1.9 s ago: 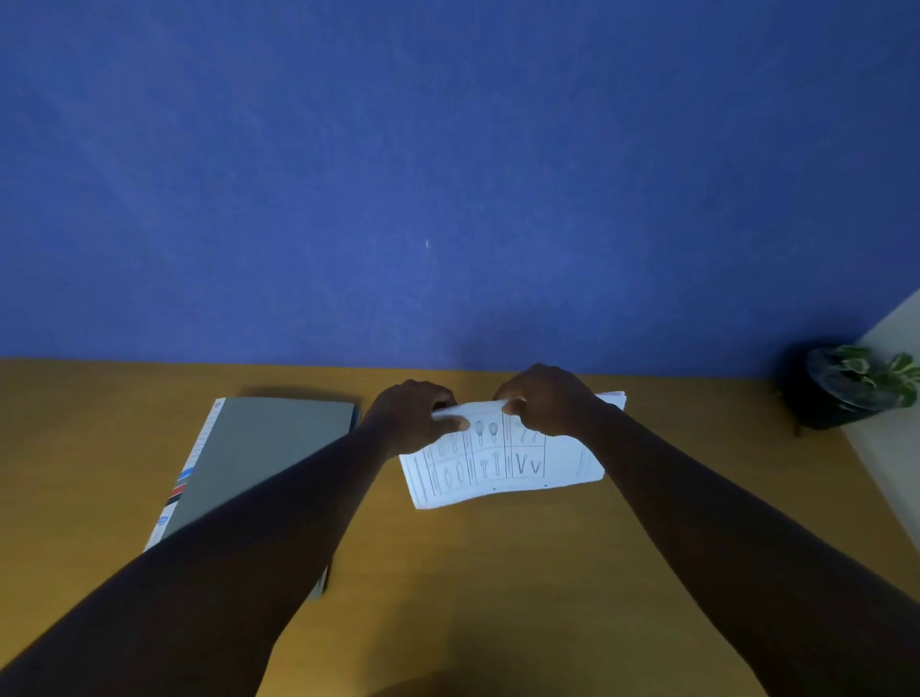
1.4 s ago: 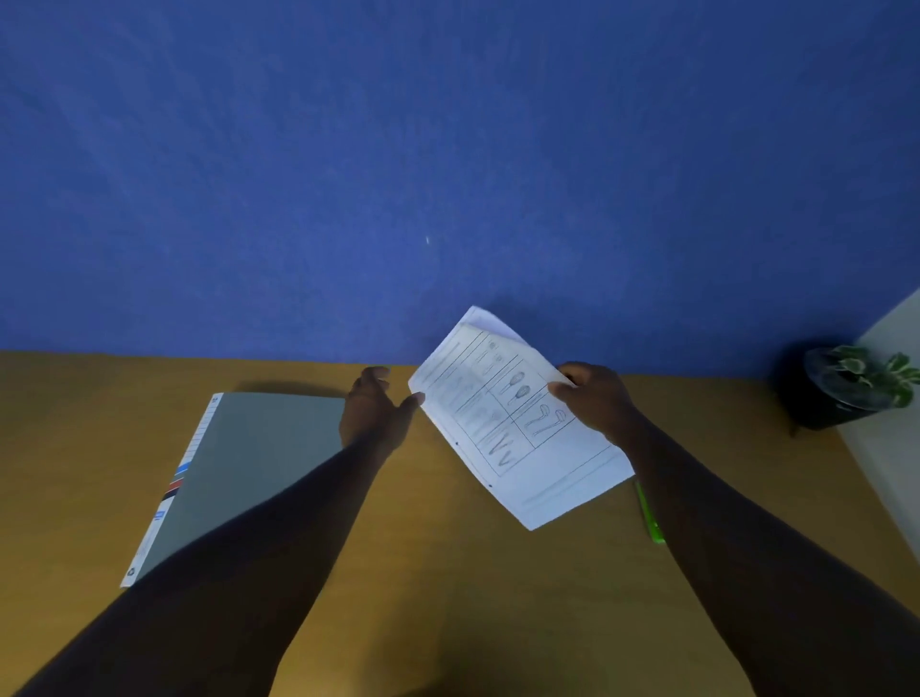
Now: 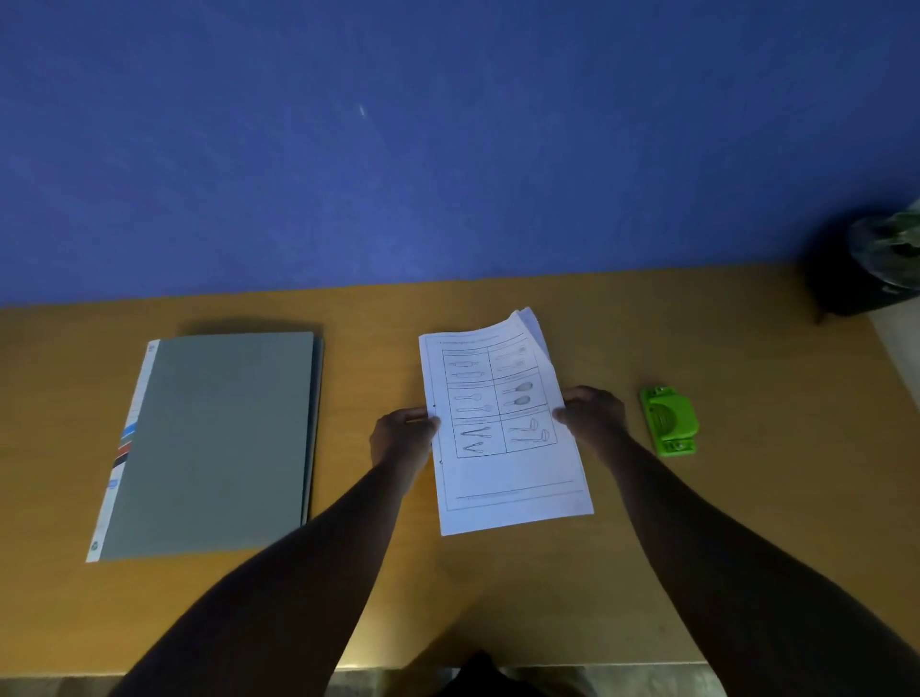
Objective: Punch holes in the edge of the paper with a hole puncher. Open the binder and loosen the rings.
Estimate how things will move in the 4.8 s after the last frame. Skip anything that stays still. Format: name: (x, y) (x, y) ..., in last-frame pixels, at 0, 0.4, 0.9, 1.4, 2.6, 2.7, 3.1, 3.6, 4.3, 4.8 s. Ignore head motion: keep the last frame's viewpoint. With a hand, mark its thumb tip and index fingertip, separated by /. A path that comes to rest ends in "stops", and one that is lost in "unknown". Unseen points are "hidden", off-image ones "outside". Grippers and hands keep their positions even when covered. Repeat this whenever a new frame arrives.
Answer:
left hand: (437, 417)/(436, 413) (437, 419)/(435, 416) (435, 418)/(433, 417) (434, 418)/(433, 418) (412, 419)/(415, 417) (405, 421)/(408, 418) (378, 431)/(384, 426) (311, 431)/(316, 430) (264, 493)/(228, 419) (202, 449)/(140, 417)
right hand: (556, 411)/(553, 400) (559, 413)/(559, 403) (560, 412)/(560, 406) (561, 412)/(562, 405) (564, 416)/(573, 413) (559, 411)/(567, 407) (510, 411)/(516, 409) (418, 422)/(425, 423) (310, 430)/(312, 423) (286, 428)/(292, 429)

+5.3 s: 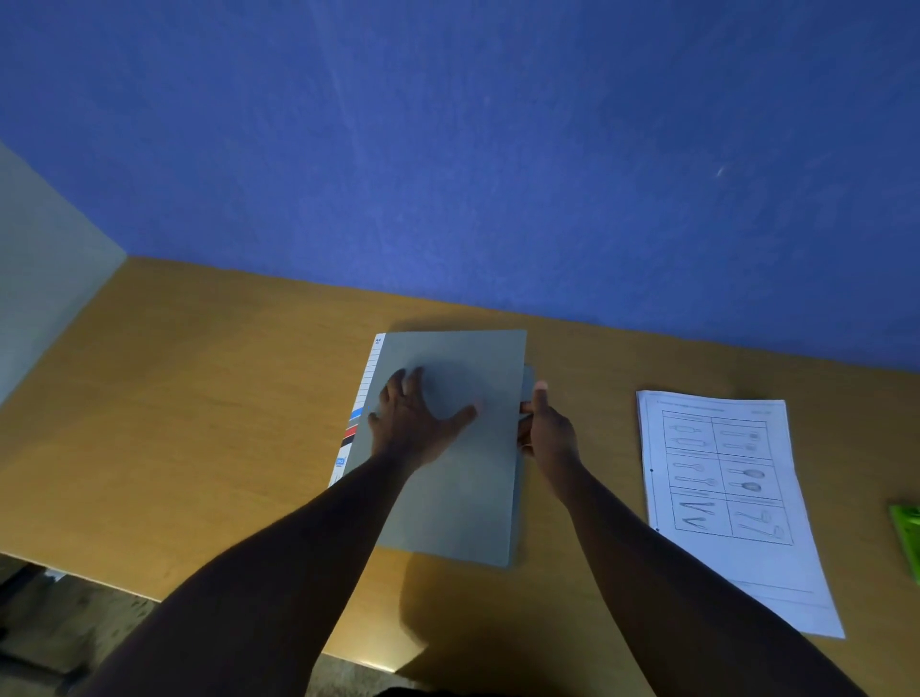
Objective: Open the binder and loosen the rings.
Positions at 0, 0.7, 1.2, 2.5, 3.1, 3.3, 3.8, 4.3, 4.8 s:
gray ring binder: (438, 441) (434, 440) (419, 449) (349, 435) stops
left hand: (479, 405)/(420, 365) (520, 373)/(451, 336) (454, 329)/(418, 303) (255, 361)/(255, 334) (356, 412)/(339, 412) (385, 418)/(354, 418) (379, 429)/(356, 420) (381, 429)/(358, 414) (385, 426)/(364, 417)
right hand: (540, 383)/(508, 418) (529, 369)/(493, 392) (466, 422)/(464, 426) (478, 447)/(480, 446) (480, 444)/(480, 445) (480, 447)/(481, 449) stops

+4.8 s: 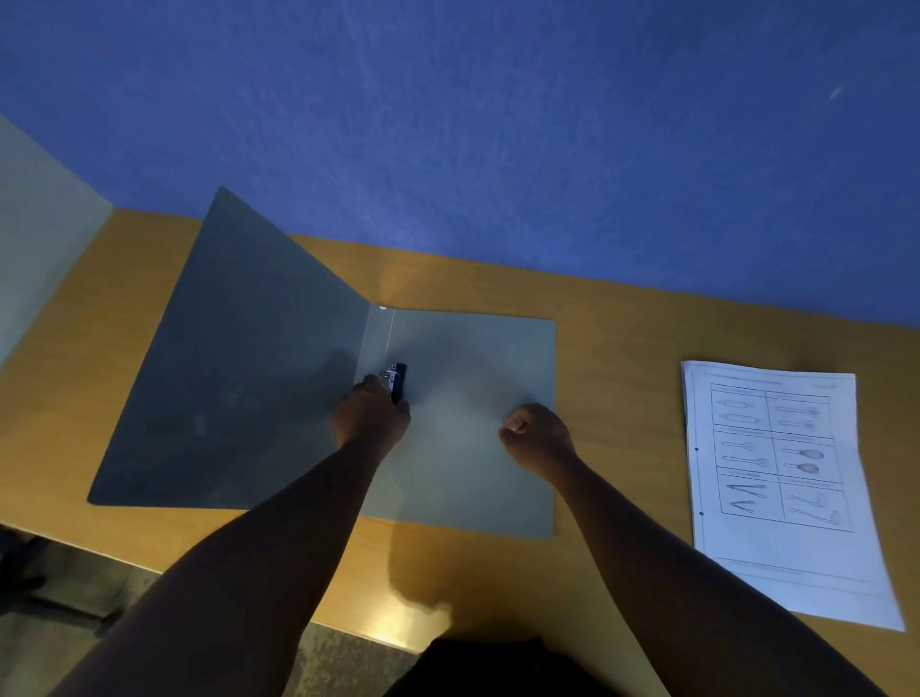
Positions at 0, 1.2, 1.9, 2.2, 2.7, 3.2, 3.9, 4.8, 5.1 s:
left hand: (403, 399)/(380, 389) (397, 393)/(384, 400) (385, 388)/(378, 406) (372, 392)/(371, 385) (375, 376)/(388, 371) (377, 375)/(384, 373) stops
right hand: (508, 427)/(508, 428) (505, 428)/(508, 431) (507, 428)/(514, 434) (505, 427)/(509, 433) (438, 400)/(427, 383) (406, 396)/(396, 371) (397, 397)/(393, 378) (401, 385)/(396, 377) (406, 383)/(398, 376)

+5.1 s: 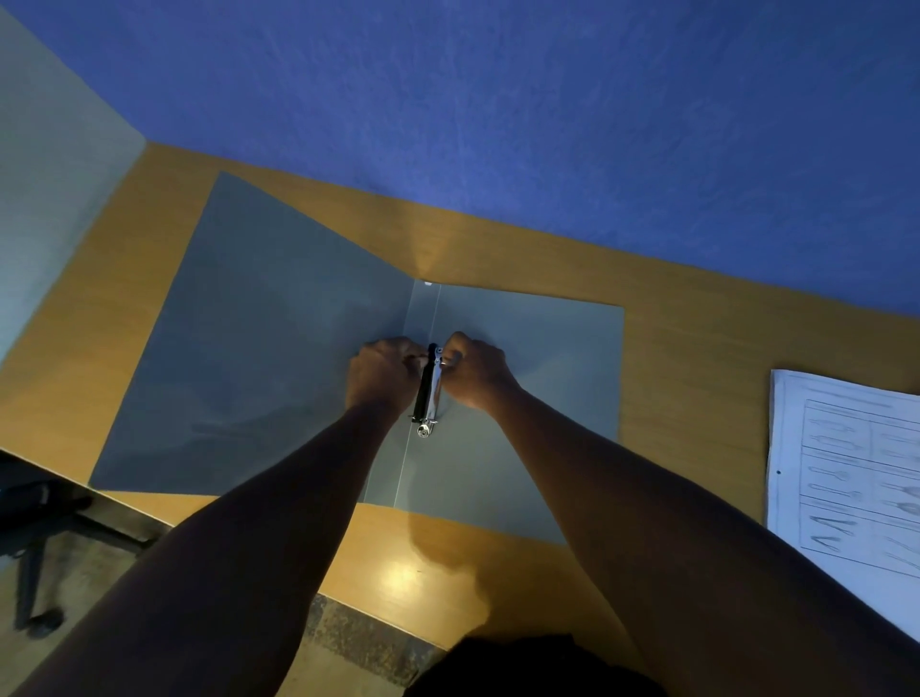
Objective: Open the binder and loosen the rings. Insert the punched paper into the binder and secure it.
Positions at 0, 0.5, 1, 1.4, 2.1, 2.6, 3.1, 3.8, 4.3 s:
left hand: (417, 357)/(425, 354) (422, 355)/(424, 353) (415, 366)/(420, 367) (489, 330)/(492, 304) (732, 464)/(737, 446) (785, 532)/(772, 503) (823, 541)/(795, 523) (862, 517)/(850, 500) (894, 505)/(891, 489)
right hand: (454, 366)/(445, 356) (448, 381)/(453, 350) (491, 387)/(497, 354) (596, 401)/(599, 372) (814, 501)/(824, 470) (860, 579)/(891, 555) (862, 587)/(895, 554) (896, 603)/(901, 570) outside

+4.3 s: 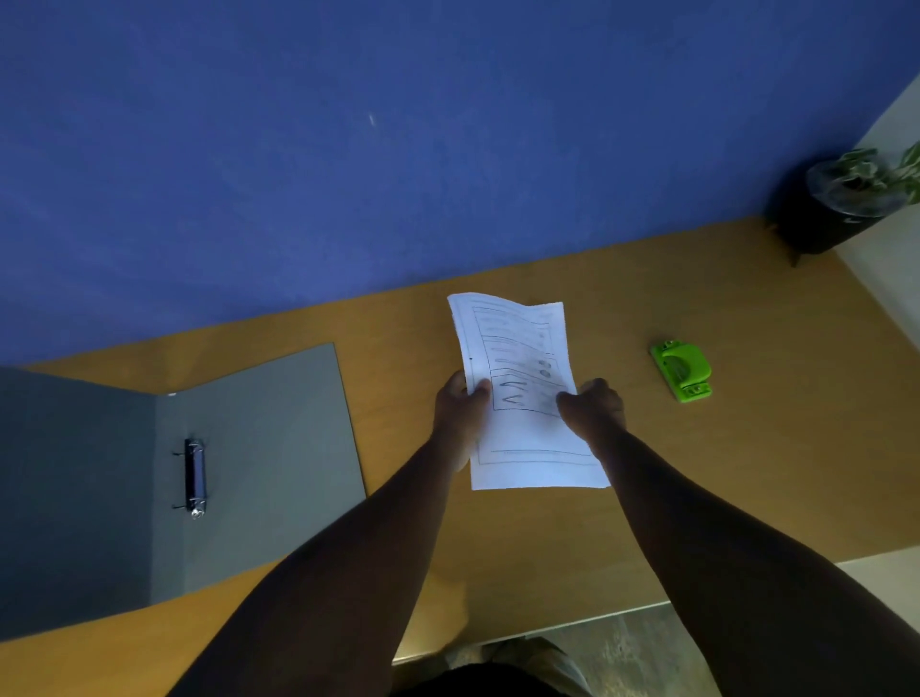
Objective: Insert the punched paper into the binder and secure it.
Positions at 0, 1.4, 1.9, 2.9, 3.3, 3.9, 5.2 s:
stack of white printed sheets: (523, 392) (300, 433) (265, 443) (269, 444) (270, 442) (267, 448) (258, 440)
left hand: (484, 380)/(487, 372) (217, 440)/(231, 430) (170, 447)/(181, 448) (177, 440)/(190, 450) (186, 444)/(193, 462) (196, 477)/(195, 479) (195, 510)/(187, 492)
right hand: (566, 399)/(583, 393) (321, 403)/(327, 397) (280, 409)/(287, 399) (283, 410)/(292, 402) (288, 410)/(299, 401) (284, 414)/(300, 402) (278, 418)/(288, 405)

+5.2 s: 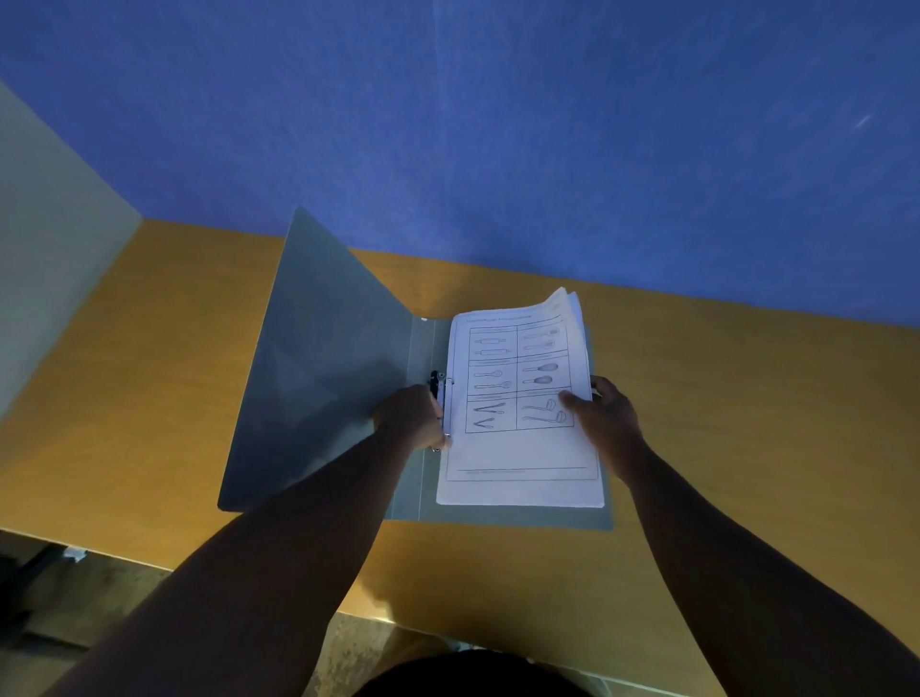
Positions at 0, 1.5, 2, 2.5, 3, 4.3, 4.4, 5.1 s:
left hand: (447, 447)/(432, 423) (442, 411)/(426, 378) (451, 414)/(429, 377) (459, 376)/(430, 373) (457, 376)/(433, 372) (447, 379)/(437, 370) (444, 383)/(436, 370) (432, 399)/(429, 387)
right hand: (564, 392)/(571, 382) (576, 423)/(577, 405) (563, 407)/(575, 391) (477, 394)/(465, 380) (463, 397)/(442, 399) (451, 395)/(441, 384) (449, 394)/(448, 380) (471, 407)/(466, 397)

